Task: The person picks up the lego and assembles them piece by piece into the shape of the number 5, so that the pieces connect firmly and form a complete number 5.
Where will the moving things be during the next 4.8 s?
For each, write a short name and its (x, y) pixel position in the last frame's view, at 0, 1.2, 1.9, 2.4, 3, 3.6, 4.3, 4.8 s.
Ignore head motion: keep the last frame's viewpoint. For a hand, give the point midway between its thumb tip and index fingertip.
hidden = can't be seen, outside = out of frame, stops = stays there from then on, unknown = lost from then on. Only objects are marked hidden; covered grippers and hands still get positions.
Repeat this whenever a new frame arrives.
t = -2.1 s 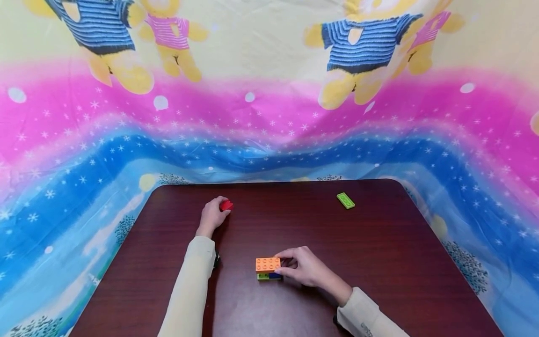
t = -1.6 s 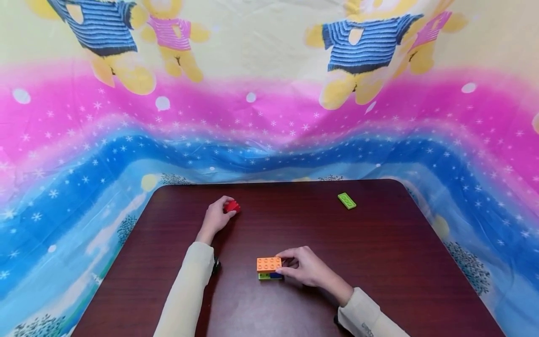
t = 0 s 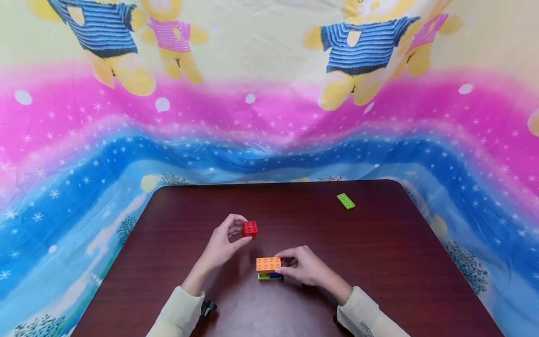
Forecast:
red square lego brick: (250, 228) (256, 254) (259, 257) stops
left hand: (251, 232) (263, 258) (266, 261) stops

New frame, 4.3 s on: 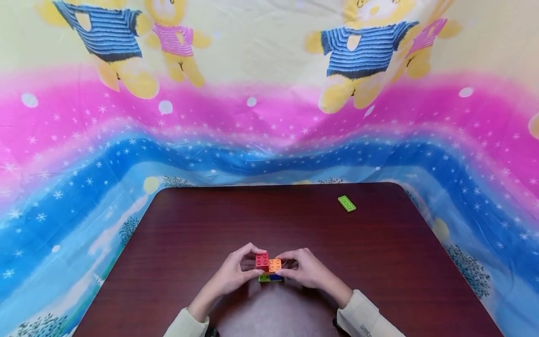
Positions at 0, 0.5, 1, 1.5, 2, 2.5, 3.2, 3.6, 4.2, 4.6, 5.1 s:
right hand: (278, 269) (278, 269) (278, 269) (278, 269) (278, 269) (278, 269) (280, 267) (308, 234) (356, 203) (353, 206) (351, 207)

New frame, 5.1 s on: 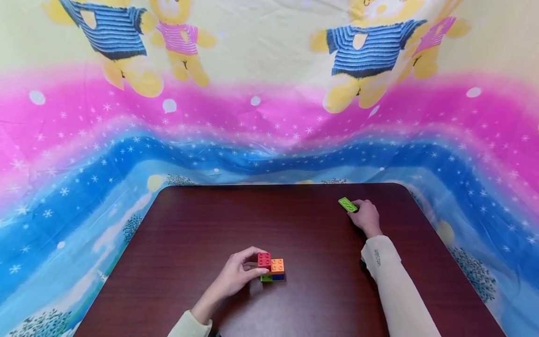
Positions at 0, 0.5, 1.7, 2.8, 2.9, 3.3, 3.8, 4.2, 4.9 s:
lime green flat lego plate: (348, 204) (341, 205) (334, 212) (330, 213) (328, 212) (327, 213) (320, 216) (310, 220) (295, 231)
right hand: (355, 208) (348, 207) (340, 211) (330, 213) (330, 214) (328, 215) (319, 216) (310, 221) (295, 232)

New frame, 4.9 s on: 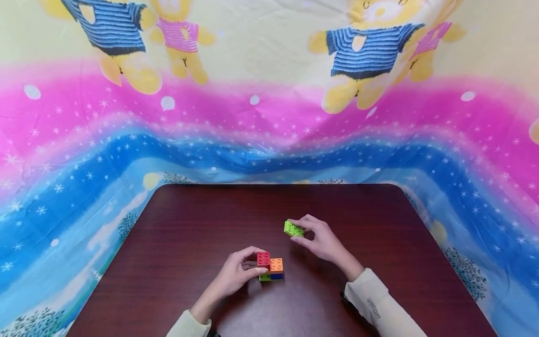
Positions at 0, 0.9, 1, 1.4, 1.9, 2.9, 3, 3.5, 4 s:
lime green flat lego plate: (294, 229) (281, 244) (279, 244) (275, 250) (271, 255) stops
right hand: (293, 231) (279, 246) (277, 249) (273, 253) (269, 259) stops

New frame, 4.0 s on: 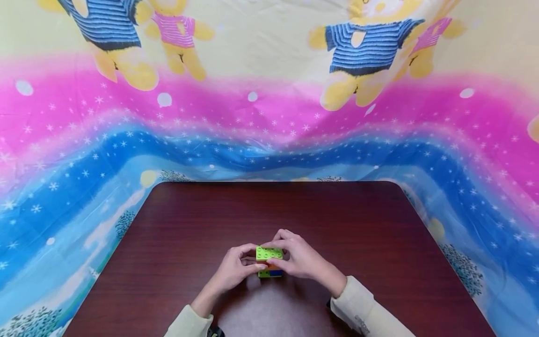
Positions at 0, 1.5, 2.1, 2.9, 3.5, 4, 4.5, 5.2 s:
left hand: (269, 261) (266, 262) (266, 263) (266, 263) (266, 262) (267, 262) (268, 257) (267, 247)
right hand: (266, 256) (270, 257) (270, 257) (270, 257) (270, 256) (279, 264) (278, 264) (278, 260)

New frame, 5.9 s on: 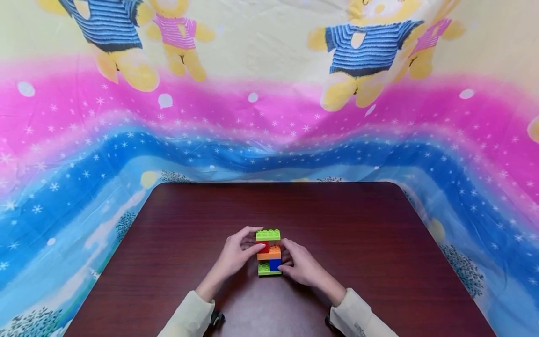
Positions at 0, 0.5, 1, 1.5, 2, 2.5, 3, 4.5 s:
red square lego brick: (264, 247) (263, 242) (264, 239) stops

